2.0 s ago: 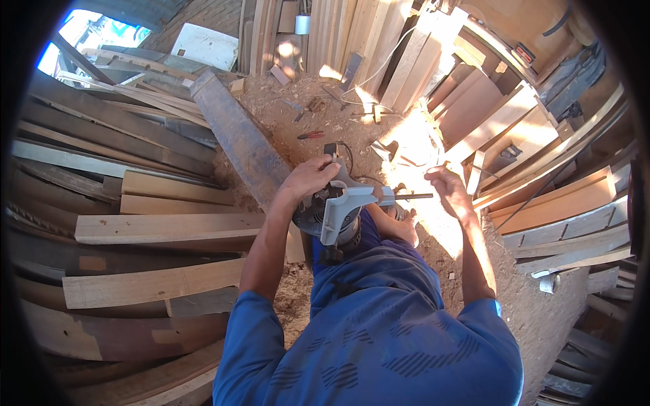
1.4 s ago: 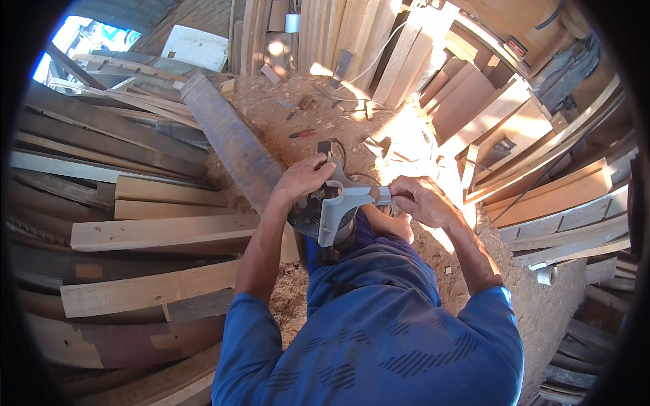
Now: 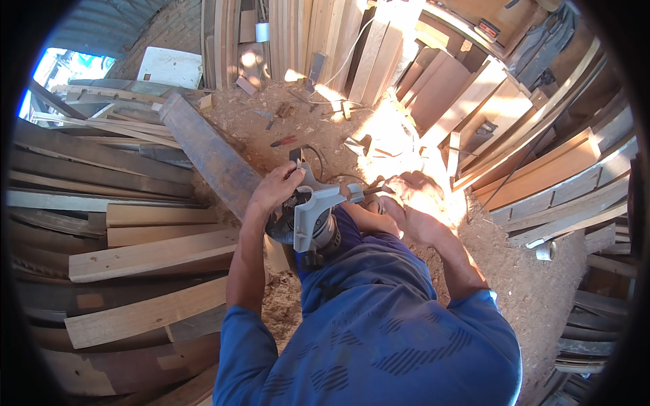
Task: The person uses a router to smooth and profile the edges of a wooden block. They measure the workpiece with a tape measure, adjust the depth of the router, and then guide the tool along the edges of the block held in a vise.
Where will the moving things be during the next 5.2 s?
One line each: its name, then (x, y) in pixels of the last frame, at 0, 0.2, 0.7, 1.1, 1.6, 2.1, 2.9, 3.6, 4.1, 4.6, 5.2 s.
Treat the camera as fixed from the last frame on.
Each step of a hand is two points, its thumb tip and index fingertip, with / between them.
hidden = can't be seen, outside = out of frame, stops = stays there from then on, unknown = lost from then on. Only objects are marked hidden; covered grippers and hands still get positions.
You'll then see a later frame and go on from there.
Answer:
electric router with grey edge guide: (311, 218) (314, 217) (312, 221) (312, 223) (308, 218) (306, 220) (333, 212) (321, 169) (242, 137) (203, 145) (202, 154)
left hand: (300, 172)/(297, 173) (306, 172)/(302, 172) (304, 172)/(299, 174) (302, 177)/(296, 179) (294, 178)/(290, 183) (292, 179)/(287, 185) (325, 175)/(314, 175) (308, 147)/(303, 146) (225, 129)/(221, 134) (188, 143)/(185, 150) (177, 151)/(178, 160)
right hand: (382, 198)/(387, 191) (373, 200)/(373, 193) (374, 200)/(375, 198) (375, 204)/(371, 196) (361, 201)/(350, 207) (354, 212)/(351, 206) (363, 206)/(351, 211) (333, 163)/(328, 160) (248, 128)/(242, 128) (205, 138)/(203, 142) (296, 112)/(298, 112)

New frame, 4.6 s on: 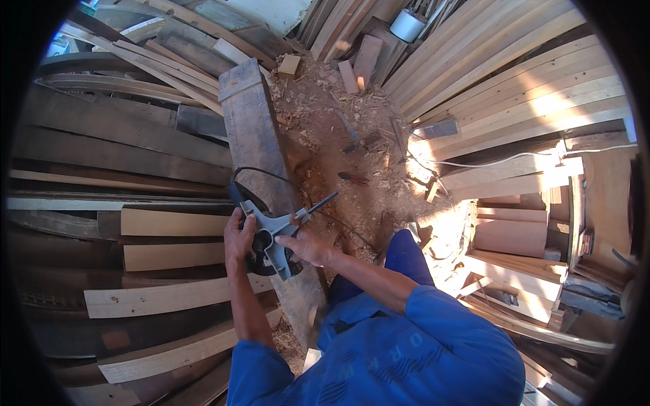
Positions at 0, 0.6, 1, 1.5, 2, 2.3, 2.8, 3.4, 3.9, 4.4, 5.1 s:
electric router with grey edge guide: (271, 236) (269, 255) (261, 255) (264, 254) (273, 251) (275, 237) stops
hammer with wooden handle: (397, 137) (397, 137) (396, 144) (401, 168) (392, 199) (377, 205) (359, 202) (348, 209) (346, 212) (356, 204) (345, 216)
left hand: (250, 217)/(242, 209) (237, 247)/(234, 244) (239, 234)/(233, 235) (240, 229)/(233, 229) (244, 237)/(242, 231) (255, 226)/(254, 224) (259, 218)/(252, 213) stops
right hand: (279, 241)/(274, 238) (385, 172)/(386, 167) (396, 149)/(397, 150) (395, 165)/(396, 168) (388, 190)/(387, 194) (372, 201)/(370, 194) (352, 205)/(352, 181) (343, 218)/(345, 190) (343, 221)/(342, 194) (346, 215)/(349, 190) (344, 223)/(342, 194)

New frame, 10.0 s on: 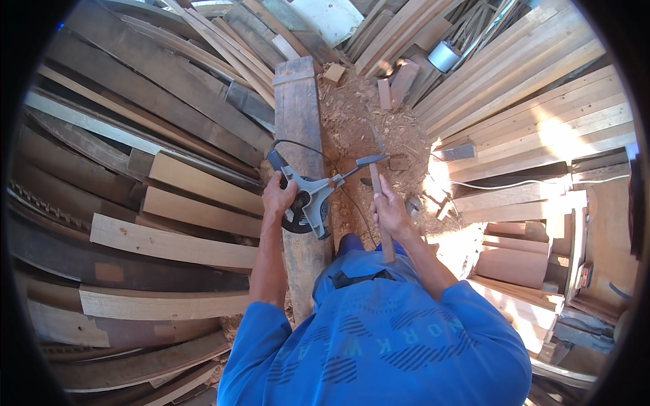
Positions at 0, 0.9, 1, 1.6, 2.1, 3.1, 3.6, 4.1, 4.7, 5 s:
hammer with wooden handle: (380, 198) (376, 205) (378, 202) (387, 191) (375, 167) (375, 168) (396, 193) (333, 256) stops
left hand: (293, 182)/(284, 174) (290, 182)/(283, 176) (290, 182)/(283, 175) (293, 181)/(285, 175) (293, 201)/(287, 183) (293, 207)/(296, 195) (292, 179)/(282, 172) (285, 176)/(283, 178) (280, 171)/(277, 173) (280, 171)/(277, 171)
right hand: (376, 196)/(381, 177) (373, 203)/(373, 183) (374, 200)/(376, 180) (382, 191)/(381, 185) (364, 161)/(369, 162) (364, 163)/(372, 164) (389, 194)/(392, 183) (334, 268)/(330, 259) (329, 186)/(329, 177) (325, 181)/(323, 179)

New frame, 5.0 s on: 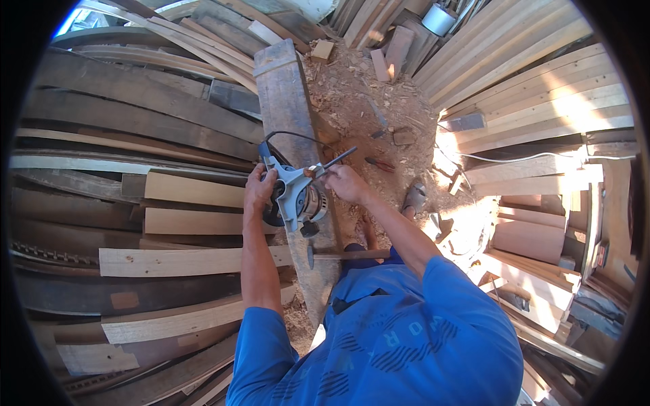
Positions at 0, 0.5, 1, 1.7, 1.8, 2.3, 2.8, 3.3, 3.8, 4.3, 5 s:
hammer with wooden handle: (341, 255) (341, 255) (341, 257) (378, 211) (371, 213) (371, 214) (372, 212) (390, 204) (384, 172) (371, 173) (409, 225)
left hand: (273, 170)/(271, 170) (274, 172)/(272, 171) (282, 176)/(281, 175) (284, 181)/(281, 179) (284, 181)/(281, 180) (285, 182)/(281, 180) (286, 181)/(282, 177) (285, 194)/(276, 180) (297, 213)/(292, 199) (294, 214)/(292, 199) (290, 213)/(290, 200)
right hand: (322, 177)/(320, 174) (333, 196)/(334, 189) (353, 263)/(351, 252) (373, 208)/(376, 180) (370, 210)/(372, 182) (371, 207)/(370, 181) (374, 202)/(372, 176) (384, 198)/(381, 187) (378, 162)/(384, 159) (366, 163)/(376, 161) (402, 215)/(402, 206)

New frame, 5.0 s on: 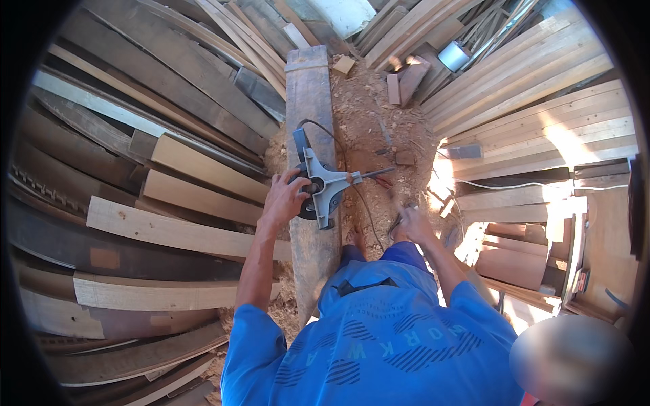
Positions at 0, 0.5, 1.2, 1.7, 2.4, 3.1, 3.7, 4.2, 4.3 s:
hammer with wooden handle: (411, 225) (340, 249) stops
left hand: (304, 197)/(308, 184) (307, 197)/(306, 186) (305, 196)/(311, 185) (306, 197)/(310, 183) (306, 196)/(307, 182) (307, 193)/(308, 178) (293, 189)/(291, 184) (299, 188)/(286, 175) (300, 175)/(287, 165)
right hand: (403, 219)/(403, 212) (345, 255)/(338, 245) (350, 258)/(342, 245) (354, 260)/(351, 250) (354, 261)/(349, 251) (361, 234)/(361, 229) (335, 189)/(330, 191) (355, 198)/(351, 195) (362, 188)/(356, 185)

